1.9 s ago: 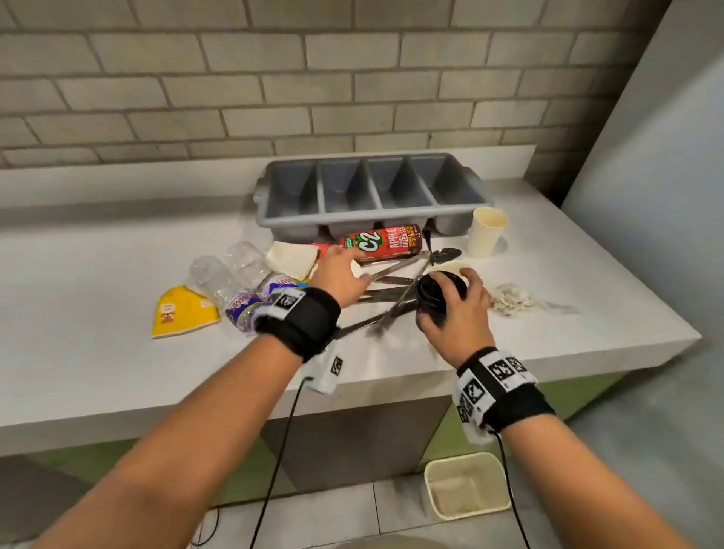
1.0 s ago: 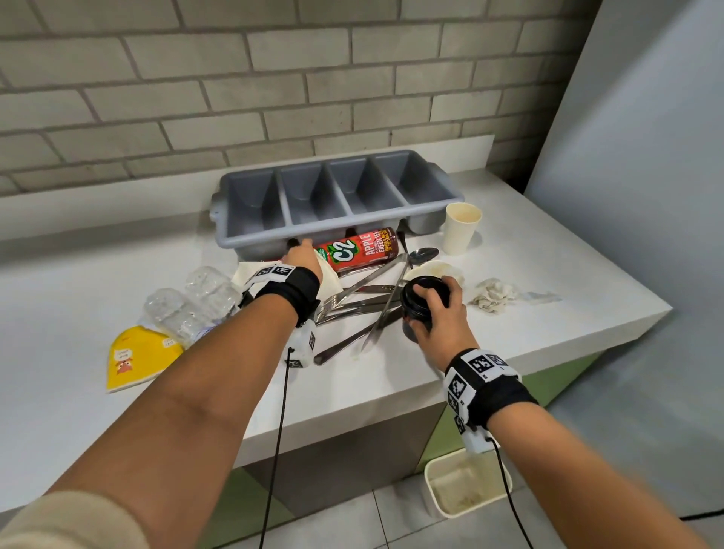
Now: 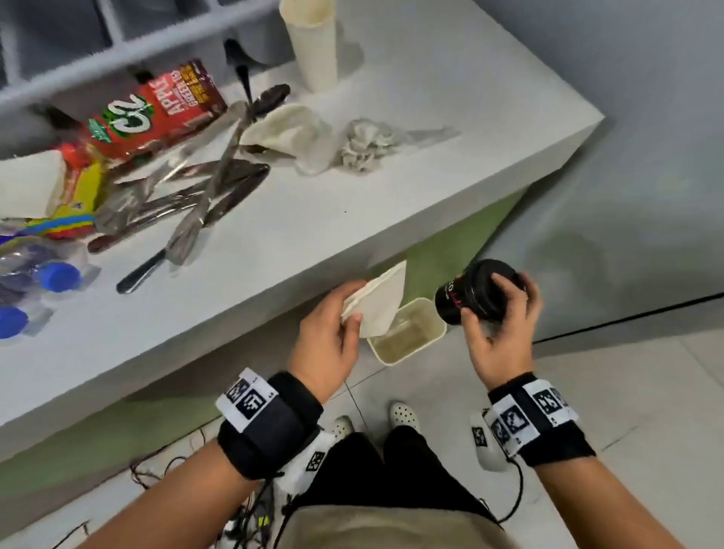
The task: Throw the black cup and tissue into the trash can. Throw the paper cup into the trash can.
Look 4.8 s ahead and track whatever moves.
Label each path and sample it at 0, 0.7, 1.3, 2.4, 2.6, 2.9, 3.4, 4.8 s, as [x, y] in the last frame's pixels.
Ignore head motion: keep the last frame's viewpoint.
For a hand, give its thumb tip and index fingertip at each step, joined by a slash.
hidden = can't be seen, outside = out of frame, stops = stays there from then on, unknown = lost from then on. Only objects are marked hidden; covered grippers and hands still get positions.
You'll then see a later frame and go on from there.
black lidded cup: [476, 293] [425, 326] [409, 340] stops
flat folded white tissue: [379, 300] [402, 326] hidden [386, 338] [386, 338] [386, 338] [386, 338] hidden
cream paper cup: [312, 41] [312, 41] [312, 41] [312, 41] [312, 41] [314, 33] [331, 23] [431, 334]
crushed white paper cup: [288, 132] [288, 132] [288, 132] [288, 132] [309, 136] [313, 143] [285, 90] [397, 325]
left hand: [354, 308]/[362, 278] [394, 329]/[400, 314] [418, 336]/[420, 327] [269, 138]/[277, 97] [282, 150]/[295, 87] [296, 150]/[320, 105] [270, 103]/[272, 65] [393, 332]/[388, 318]
right hand: [468, 311]/[489, 275] [417, 329]/[430, 316] [435, 348]/[442, 334] [357, 47]/[347, 20] [335, 18]/outside [339, 43]/[314, 21] [345, 17]/[337, 17] [434, 346]/[430, 339]

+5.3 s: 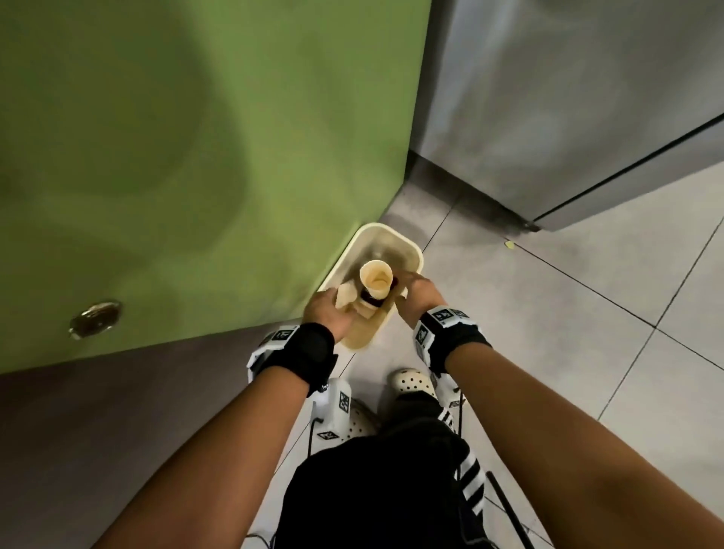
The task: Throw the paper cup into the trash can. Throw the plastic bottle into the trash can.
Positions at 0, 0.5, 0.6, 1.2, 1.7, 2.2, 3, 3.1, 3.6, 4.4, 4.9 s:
cream paper cup: [376, 280] [366, 301] [363, 306] [351, 331] [351, 331] [351, 331] [351, 331] [351, 331] hidden hidden hidden
crushed white paper cup: [346, 295] [315, 373] [293, 427] hidden hidden hidden hidden hidden hidden hidden hidden
clear plastic bottle with blue cap: hidden hidden hidden hidden hidden hidden hidden hidden hidden [393, 289] [374, 286]
left hand: [355, 308]/[334, 292] [339, 319]/[331, 294] [309, 348]/[304, 293] unknown
right hand: [401, 296]/[392, 273] [419, 300]/[400, 279] [415, 307]/[393, 275] unknown

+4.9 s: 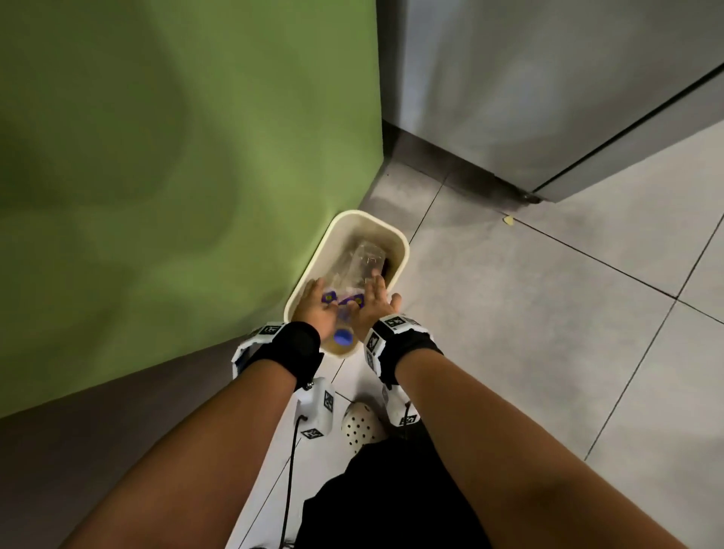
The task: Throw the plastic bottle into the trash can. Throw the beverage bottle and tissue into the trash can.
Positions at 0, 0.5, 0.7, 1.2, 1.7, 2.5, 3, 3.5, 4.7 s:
clear plastic bottle with blue cap: [336, 285] [354, 294] [354, 294] [354, 294] [354, 294] hidden hidden hidden hidden
left hand: [337, 305]/[321, 280] [315, 351]/[318, 318] [134, 537]/[193, 375] unknown
right hand: [349, 304]/[362, 287] [351, 337]/[351, 316] [260, 381]/[266, 304] unknown

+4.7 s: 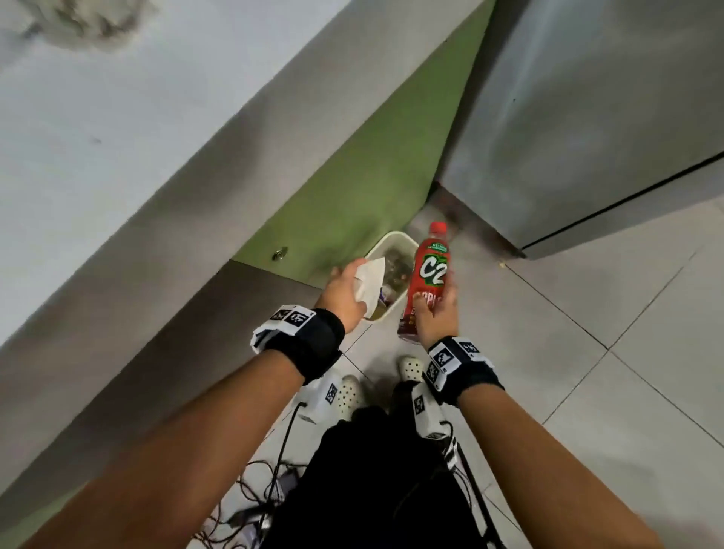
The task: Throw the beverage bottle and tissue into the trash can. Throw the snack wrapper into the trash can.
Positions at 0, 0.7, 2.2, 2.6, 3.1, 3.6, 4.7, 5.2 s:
red C2 tea bottle: [428, 278] [394, 268] [389, 274] stops
flat folded white tissue: [370, 283] [375, 266] stops
yellow paper wrapper: outside outside outside outside outside outside outside [367, 274]
colorful striped snack wrapper: outside outside outside outside outside outside outside [488, 190]
left hand: [361, 304]/[362, 259] [369, 276]/[371, 252] outside unknown
right hand: [409, 294]/[441, 274] [381, 275]/[402, 263] outside outside outside outside unknown

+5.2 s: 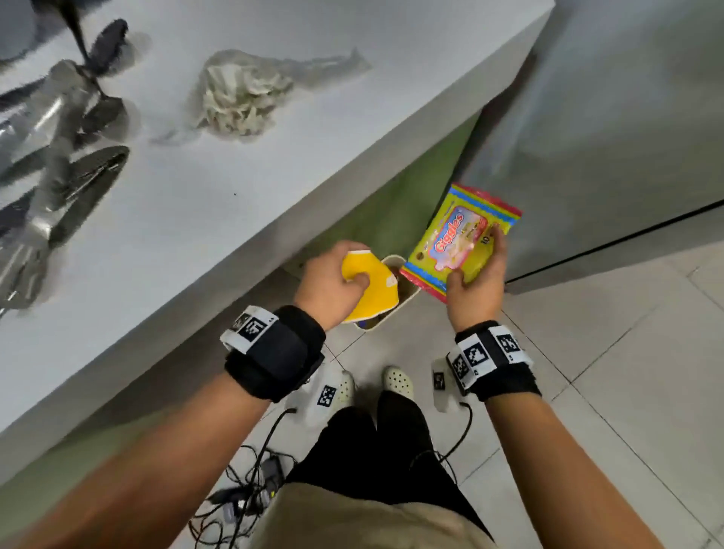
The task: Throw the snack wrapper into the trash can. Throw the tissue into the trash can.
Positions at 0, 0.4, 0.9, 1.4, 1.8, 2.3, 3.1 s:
yellow paper wrapper: [370, 286] [362, 300] [362, 295] [364, 297] [360, 302] stops
colorful striped snack wrapper: [460, 240] [415, 299] [405, 279] [404, 288] stops
left hand: [364, 274]/[369, 249] [359, 299]/[358, 291] [357, 300]/[354, 294] [363, 303]/[356, 293] [360, 309]/[361, 309] unknown
right hand: [459, 276]/[492, 231] [415, 308]/[433, 286] [397, 299]/[405, 278] [398, 299]/[403, 286] [407, 299]/[407, 291] unknown

